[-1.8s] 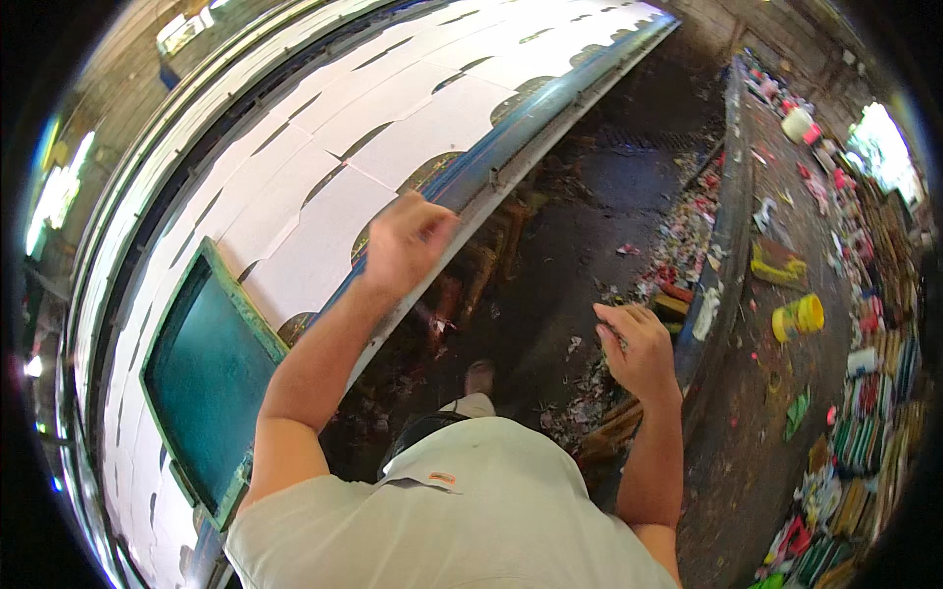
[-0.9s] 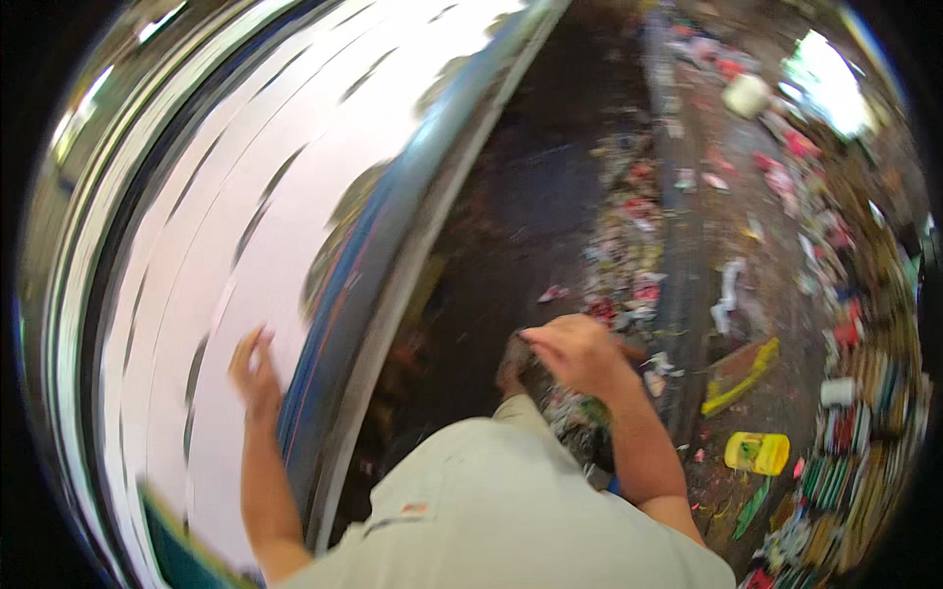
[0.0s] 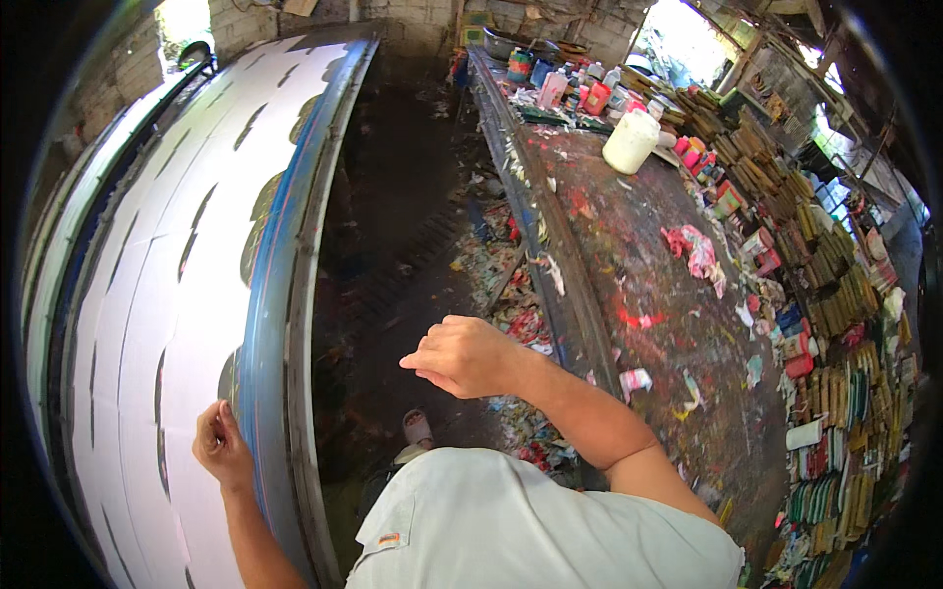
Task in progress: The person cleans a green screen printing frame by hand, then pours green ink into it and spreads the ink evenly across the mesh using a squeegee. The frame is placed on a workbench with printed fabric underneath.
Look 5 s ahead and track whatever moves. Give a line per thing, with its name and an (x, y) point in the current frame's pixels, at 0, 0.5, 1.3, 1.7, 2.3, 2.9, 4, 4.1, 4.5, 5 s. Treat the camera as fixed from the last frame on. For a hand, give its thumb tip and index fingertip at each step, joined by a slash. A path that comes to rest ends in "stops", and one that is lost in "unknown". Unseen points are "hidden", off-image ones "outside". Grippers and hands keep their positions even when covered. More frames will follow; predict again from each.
green ink-stained squeegee: (554, 118) (554, 118) (554, 118) (554, 118) (570, 121) (579, 115) (598, 67) (599, 64) (598, 66) (584, 62)
left hand: (223, 406)/(223, 403) (374, 170)/(382, 159) (517, 132)/(530, 121) (528, 127)/(539, 123) (548, 134)/(555, 136) (553, 124)/(567, 128) (573, 79)/(575, 80) (574, 77)/(576, 78) (571, 77)/(573, 79) (580, 68)/(582, 67)
right hand: (424, 375)/(413, 366) (493, 180)/(490, 174) (551, 126)/(578, 122) (550, 126)/(558, 129) (565, 141)/(567, 145) (558, 150)/(569, 152) (591, 66)/(597, 63) (591, 68)/(593, 69) (583, 118)/(589, 115) (577, 106)/(580, 108)

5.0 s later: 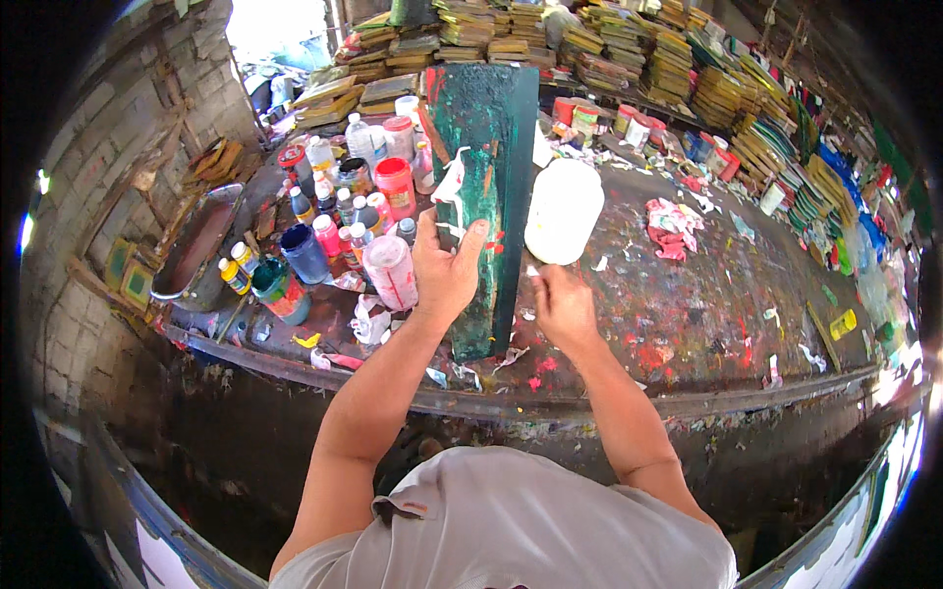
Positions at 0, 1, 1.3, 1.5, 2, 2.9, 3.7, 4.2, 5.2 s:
green ink-stained squeegee: (482, 206) (538, 203) (544, 204) (550, 209) (548, 208) (476, 214) (426, 212) (404, 215) (398, 234)
left hand: (479, 223)/(461, 210) (468, 167)/(445, 184) (472, 205)/(460, 192) (533, 158)/(516, 136) (447, 219)/(446, 206) (428, 111)/(462, 124) (413, 144)/(448, 153) (402, 156)/(432, 175) (372, 143)/(403, 162)
right hand: (535, 280)/(542, 278) (578, 138)/(557, 144) (581, 143)/(563, 153) (582, 144)/(568, 147) (585, 153)/(568, 148) (662, 217)/(664, 191) (520, 276)/(518, 256) (446, 267)/(448, 267) (529, 343)/(531, 341)

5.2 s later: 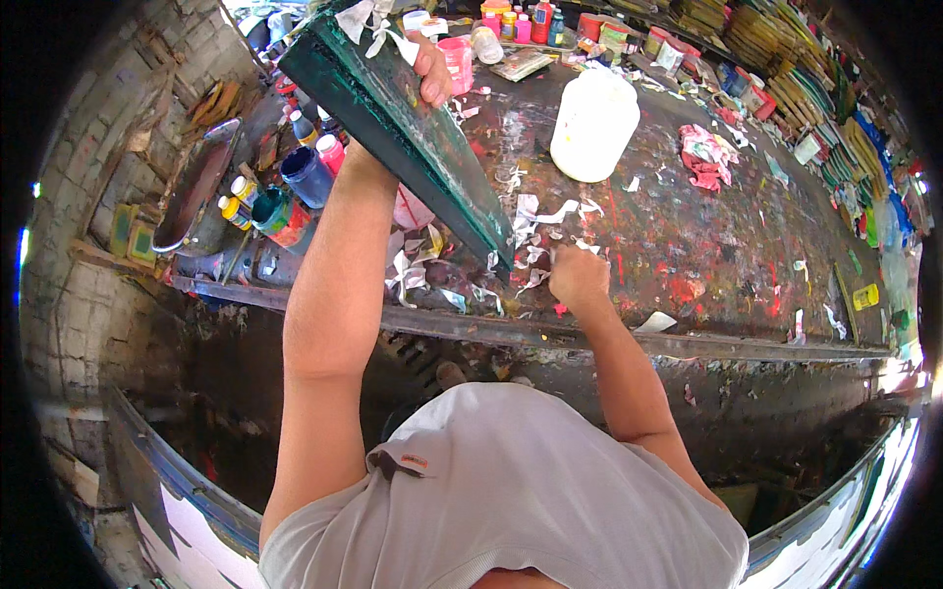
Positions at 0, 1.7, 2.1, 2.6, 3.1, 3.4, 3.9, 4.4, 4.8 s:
green ink-stained squeegee: (408, 144) (516, 113) (624, 111) (644, 120) (649, 127) (638, 115) (652, 132) (705, 157) (685, 216)
left hand: (373, 43)/(411, 62) (450, 13)/(476, 35) (574, 90)/(568, 90) (579, 149)/(585, 115) (521, 193)/(531, 180) (558, 163)/(561, 136) (486, 187)/(489, 179) (700, 144)/(713, 112) (591, 155)/(603, 144)
right hand: (556, 266)/(558, 263) (557, 239)/(583, 179) (596, 135)/(606, 127) (620, 132)/(626, 125) (626, 136)/(634, 130) (615, 128)/(624, 121) (630, 163)/(631, 136) (649, 198)/(637, 137) (651, 215)/(620, 178)

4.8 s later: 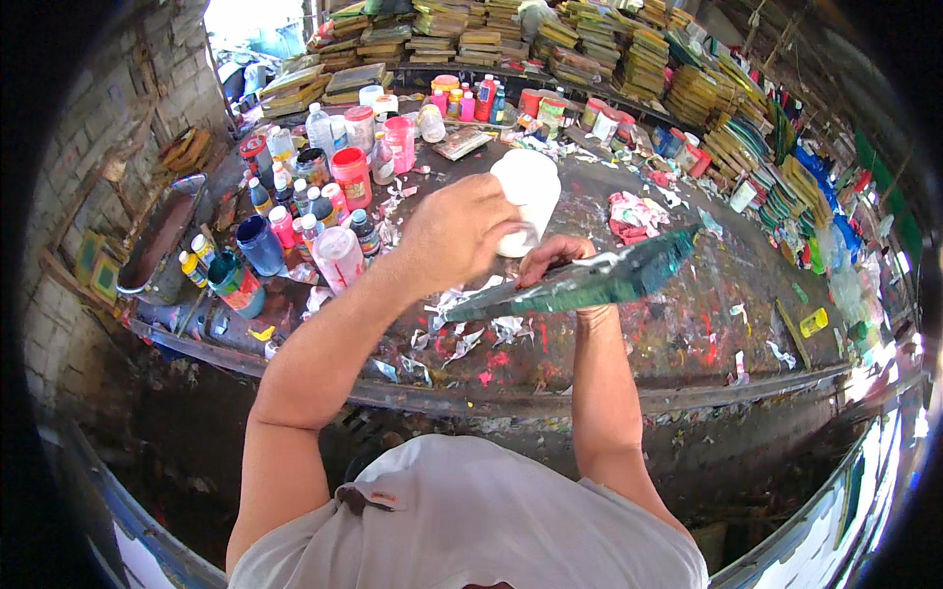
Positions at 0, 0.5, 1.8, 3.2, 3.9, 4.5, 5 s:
green ink-stained squeegee: (589, 283) (614, 288) (539, 169) (323, 196) (353, 210) (426, 194) (550, 255)
left hand: (496, 235)/(507, 224) (582, 288)/(596, 245) (476, 280)/(467, 268) (362, 181)/(393, 196) (389, 204)/(420, 221) (418, 222)/(456, 256) (449, 281)/(449, 300)
right hand: (554, 286)/(529, 254) (558, 255)/(538, 244) (555, 225)/(531, 185) (493, 329)/(493, 338) (449, 313)/(453, 306) (496, 298)/(483, 270) (597, 247)/(561, 238)

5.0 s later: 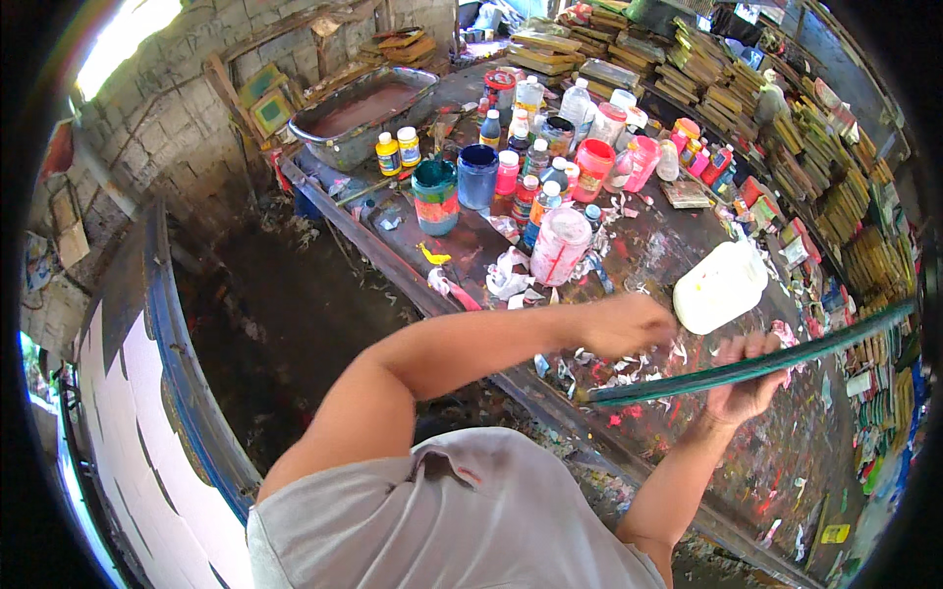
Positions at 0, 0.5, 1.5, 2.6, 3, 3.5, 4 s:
green ink-stained squeegee: (751, 365) (735, 455) (688, 582) hidden hidden hidden hidden
green ink jar with red label: (435, 196) (435, 196) (433, 196) (782, 522) (804, 561) outside hidden
wooden stirring stick: hidden hidden (432, 115) (836, 496) (841, 546) hidden hidden
left hand: (669, 334)/(652, 347) (443, 231)/(409, 190) (444, 213)/(446, 178) (766, 544)/(794, 523) (790, 579)/(810, 564) unknown
right hand: (787, 383)/(766, 357) (767, 459)/(763, 439) outside/(724, 583) unknown

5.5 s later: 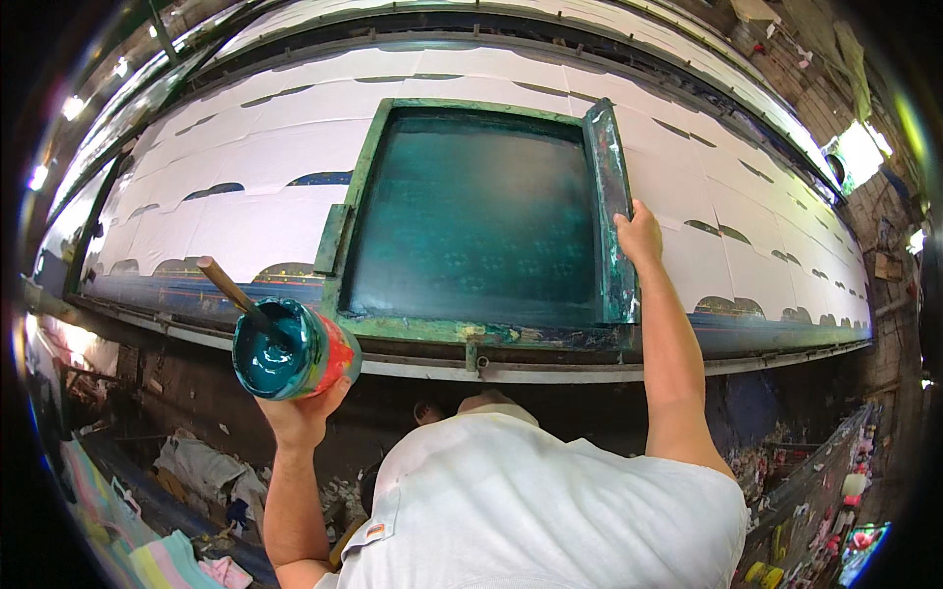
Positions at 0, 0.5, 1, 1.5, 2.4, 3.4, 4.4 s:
green ink jar with red label: (296, 350) (330, 326) (440, 302) (435, 315) (450, 313) stops
wooden stirring stick: (240, 299) (298, 263) (452, 242) (444, 260) hidden hidden hidden
left hand: (346, 381)/(290, 331) (378, 355)/(345, 305) (465, 344)/(435, 284) (465, 352)/(429, 296) (452, 353)/(442, 280) (453, 361)/(450, 287) (453, 359)/(449, 285)
right hand: (618, 217)/(629, 203) (611, 227)/(622, 210) (605, 209)/(604, 188) (571, 227)/(561, 205) (419, 217)/(401, 216) (419, 249)/(396, 239) (427, 249)/(406, 236)

